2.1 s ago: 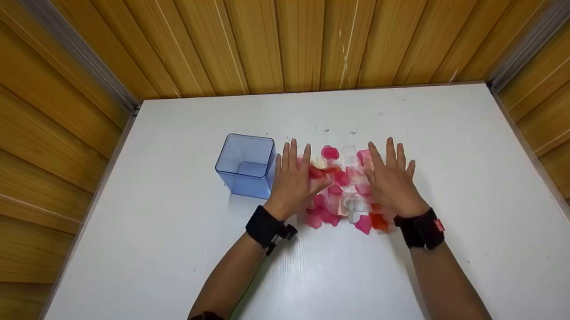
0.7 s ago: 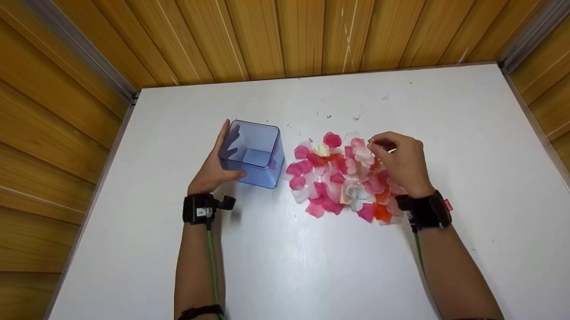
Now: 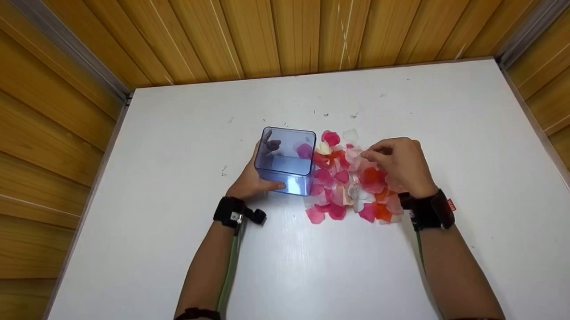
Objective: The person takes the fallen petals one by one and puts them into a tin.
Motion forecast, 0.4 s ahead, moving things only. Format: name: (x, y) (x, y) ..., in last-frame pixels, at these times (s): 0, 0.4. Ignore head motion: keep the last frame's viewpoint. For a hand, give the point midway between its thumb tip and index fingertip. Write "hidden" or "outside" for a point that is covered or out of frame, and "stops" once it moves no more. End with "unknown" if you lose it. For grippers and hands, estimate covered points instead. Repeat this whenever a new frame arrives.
pale pink petal: (354, 156) (357, 141)
right hand: (368, 157) (369, 142)

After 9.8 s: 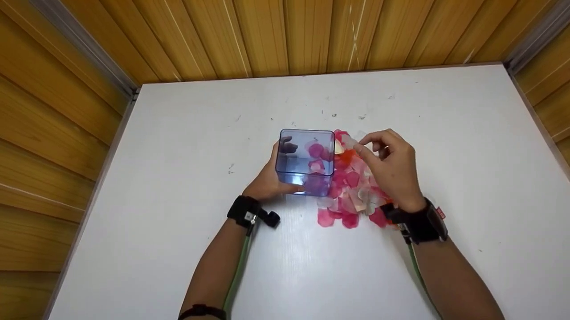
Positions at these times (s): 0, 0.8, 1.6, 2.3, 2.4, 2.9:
light pink petal: hidden hidden (363, 167) (354, 152) (345, 148) (318, 164)
right hand: (363, 148) (353, 152) (368, 172) (365, 155) (357, 155) (333, 165)

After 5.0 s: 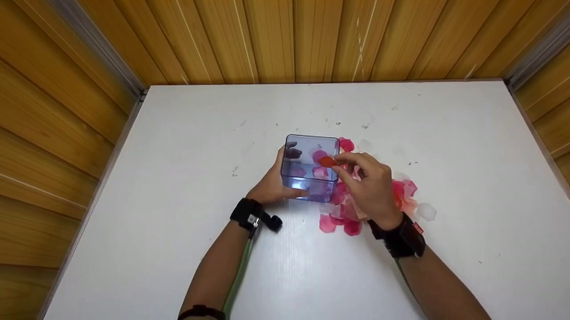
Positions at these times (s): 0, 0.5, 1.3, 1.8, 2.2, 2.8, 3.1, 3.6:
soft pink petal: hidden hidden (354, 168) (327, 161) hidden hidden hidden hidden
coral and cream petal: hidden hidden hidden hidden hidden (378, 172) (381, 174) (370, 157)
right hand: (339, 167) (348, 165) (354, 172) (341, 164) (345, 162) (386, 173) (386, 178) (381, 164)

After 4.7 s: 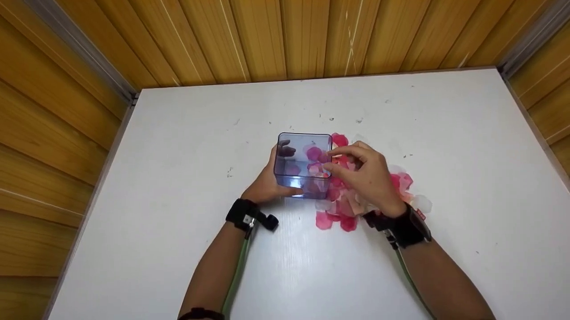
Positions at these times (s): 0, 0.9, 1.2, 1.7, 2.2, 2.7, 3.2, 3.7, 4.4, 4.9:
translucent pale petal: hidden (398, 180) (383, 162) (341, 152) (318, 162) hidden hidden hidden hidden hidden
right hand: (334, 164) (401, 181) (392, 162) (353, 154) (331, 164) (378, 145) (386, 165) (389, 171) (385, 172) (396, 167)

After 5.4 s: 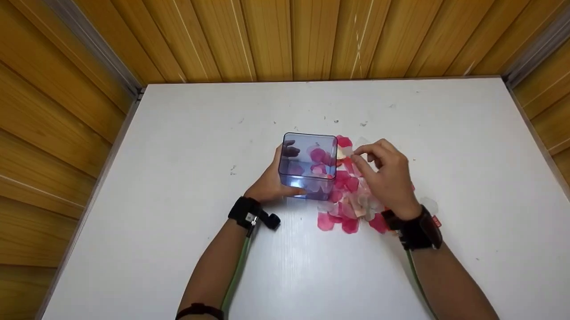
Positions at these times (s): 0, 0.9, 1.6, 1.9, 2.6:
round white petal: hidden hidden (428, 205) (402, 177) (316, 163)
right hand: (358, 159) (382, 157) (436, 211) (412, 184) (329, 164)

